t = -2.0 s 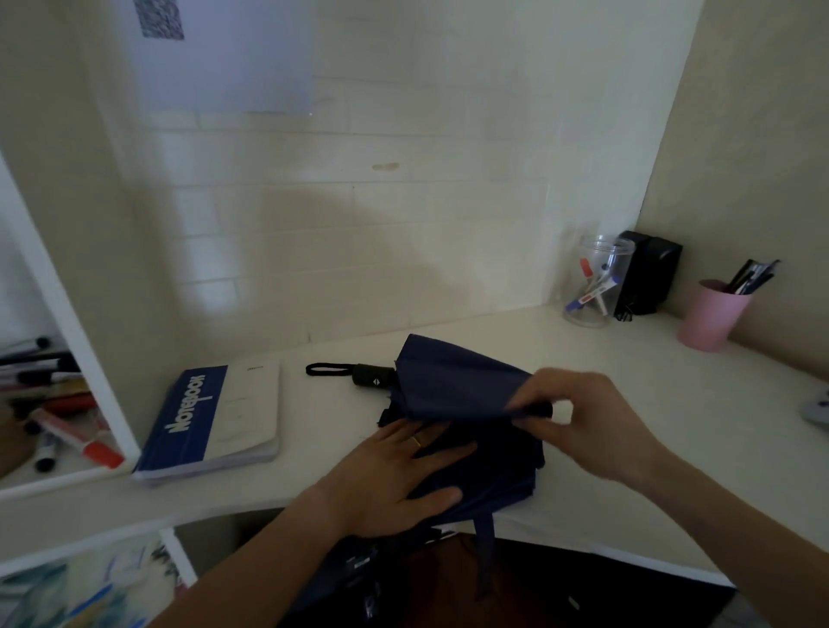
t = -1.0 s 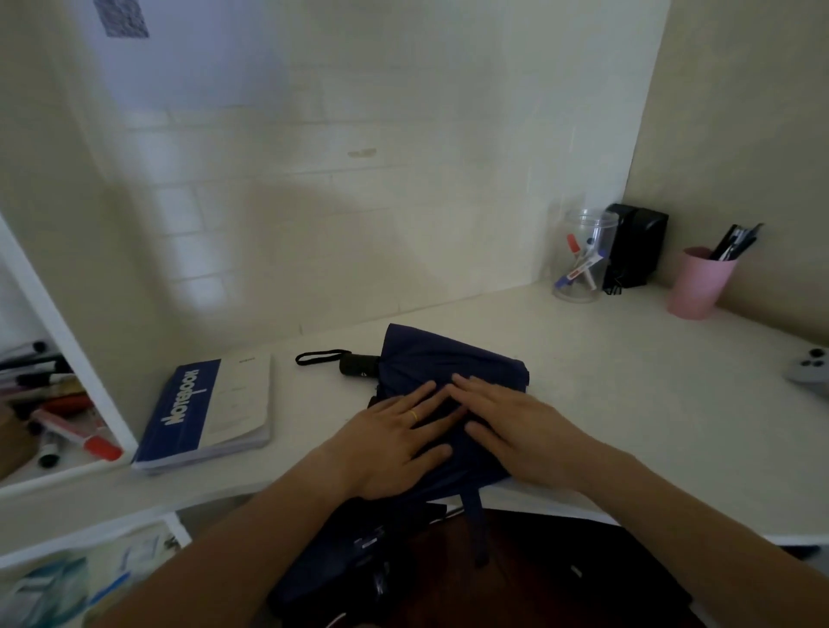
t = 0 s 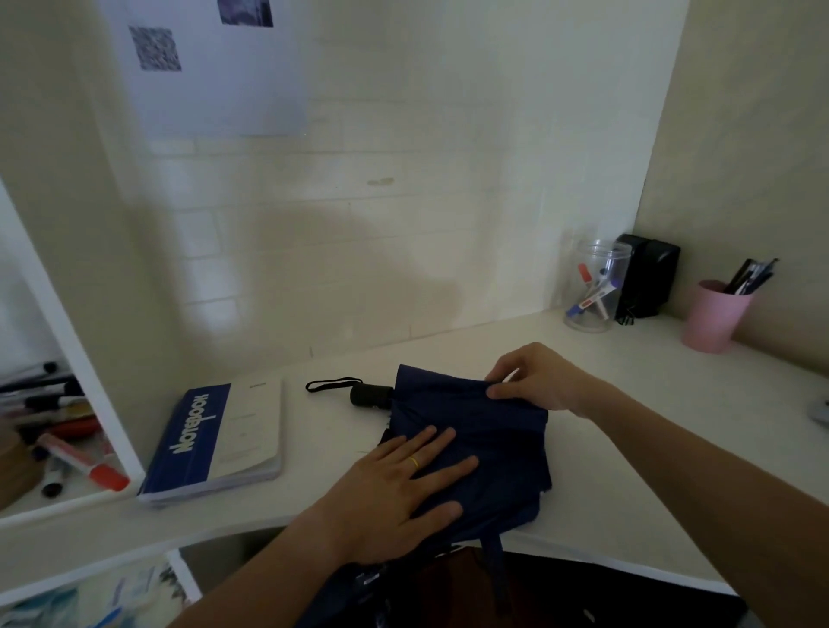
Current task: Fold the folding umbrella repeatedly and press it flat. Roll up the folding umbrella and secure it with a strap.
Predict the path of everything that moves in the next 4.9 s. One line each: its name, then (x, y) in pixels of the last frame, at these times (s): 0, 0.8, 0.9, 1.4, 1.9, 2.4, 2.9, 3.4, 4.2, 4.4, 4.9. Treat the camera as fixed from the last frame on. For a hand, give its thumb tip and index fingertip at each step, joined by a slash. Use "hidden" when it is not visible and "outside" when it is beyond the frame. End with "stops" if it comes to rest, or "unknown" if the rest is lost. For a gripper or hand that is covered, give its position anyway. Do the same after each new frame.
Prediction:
navy blue folding umbrella: (469, 434) (470, 425) (467, 430) (466, 457) (475, 461) (473, 466) (475, 459) (473, 455) (502, 460) (508, 464) (515, 472)
left hand: (459, 504)/(478, 454) (458, 503)/(478, 454) (457, 502)/(476, 453) (411, 488)/(398, 480) (457, 481)/(470, 433) (450, 512)/(470, 461) (446, 514)/(470, 467) (440, 514)/(469, 473) (458, 428)/(466, 395) (476, 438)/(485, 407) (492, 452)/(493, 420)
right hand: (489, 393)/(486, 390) (500, 361)/(501, 325) (509, 388)/(500, 361) (503, 485)/(498, 485) (504, 494)/(496, 488) (531, 515)/(497, 458) (490, 401)/(486, 403) (491, 423)/(486, 406) (533, 445)/(525, 418) (539, 460)/(526, 429) (552, 468)/(537, 443)

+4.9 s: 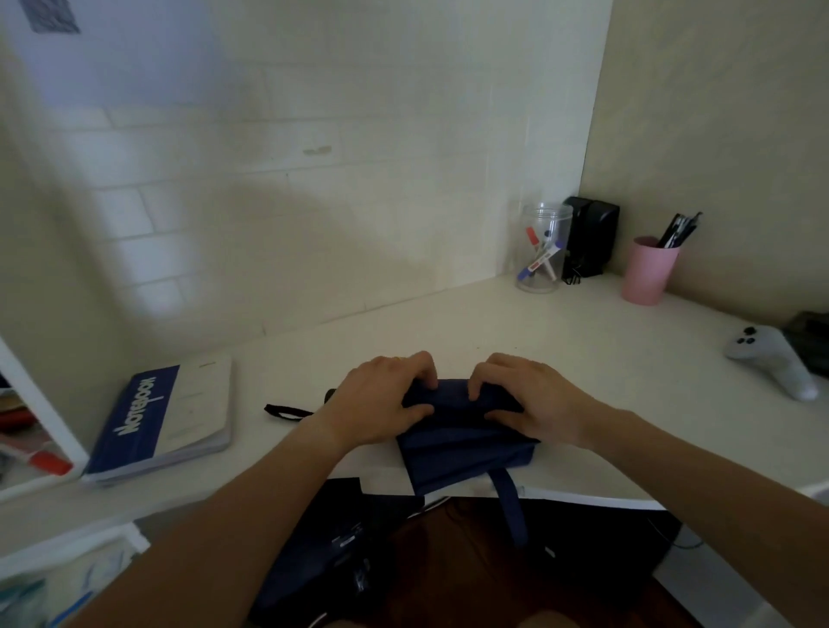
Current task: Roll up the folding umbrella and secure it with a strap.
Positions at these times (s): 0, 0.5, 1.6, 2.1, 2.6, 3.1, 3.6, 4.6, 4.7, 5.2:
navy blue folding umbrella: (453, 423) (469, 419) (481, 430) (491, 447) (493, 447) (508, 446) (463, 307) (519, 358) (530, 367) (588, 370)
left hand: (432, 407)/(433, 378) (456, 417)/(456, 394) (480, 438)/(472, 402) (485, 466)/(490, 438) (485, 462)/(488, 445) (482, 461)/(499, 424) (510, 300)/(489, 312) (486, 226)/(472, 258) (514, 242)/(503, 265) (697, 363)/(637, 361)
right hand: (488, 417)/(473, 395) (510, 419)/(503, 393) (549, 525)/(533, 513) (531, 445)/(524, 437) (530, 440)/(528, 429) (525, 448)/(512, 430) (491, 376)/(506, 309) (551, 437)/(558, 341) (560, 418)/(550, 353) (679, 432)/(654, 411)

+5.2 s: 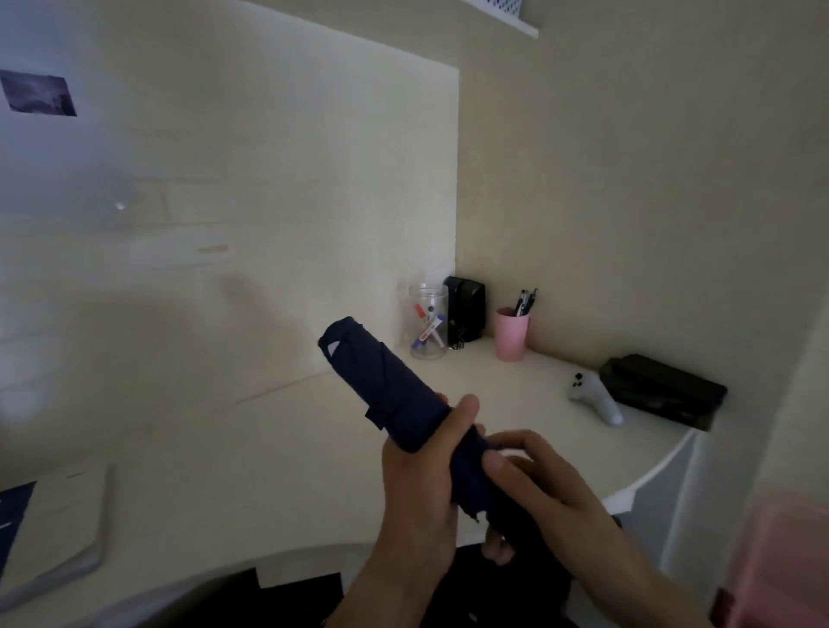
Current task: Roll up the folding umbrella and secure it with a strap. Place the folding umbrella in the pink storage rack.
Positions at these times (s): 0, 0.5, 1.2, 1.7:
navy blue folding umbrella: (427, 425) outside outside outside
left hand: (491, 410)/(463, 413) (698, 528)/(666, 478) outside (813, 608)/(825, 601)
right hand: (483, 462)/(476, 449) outside outside outside

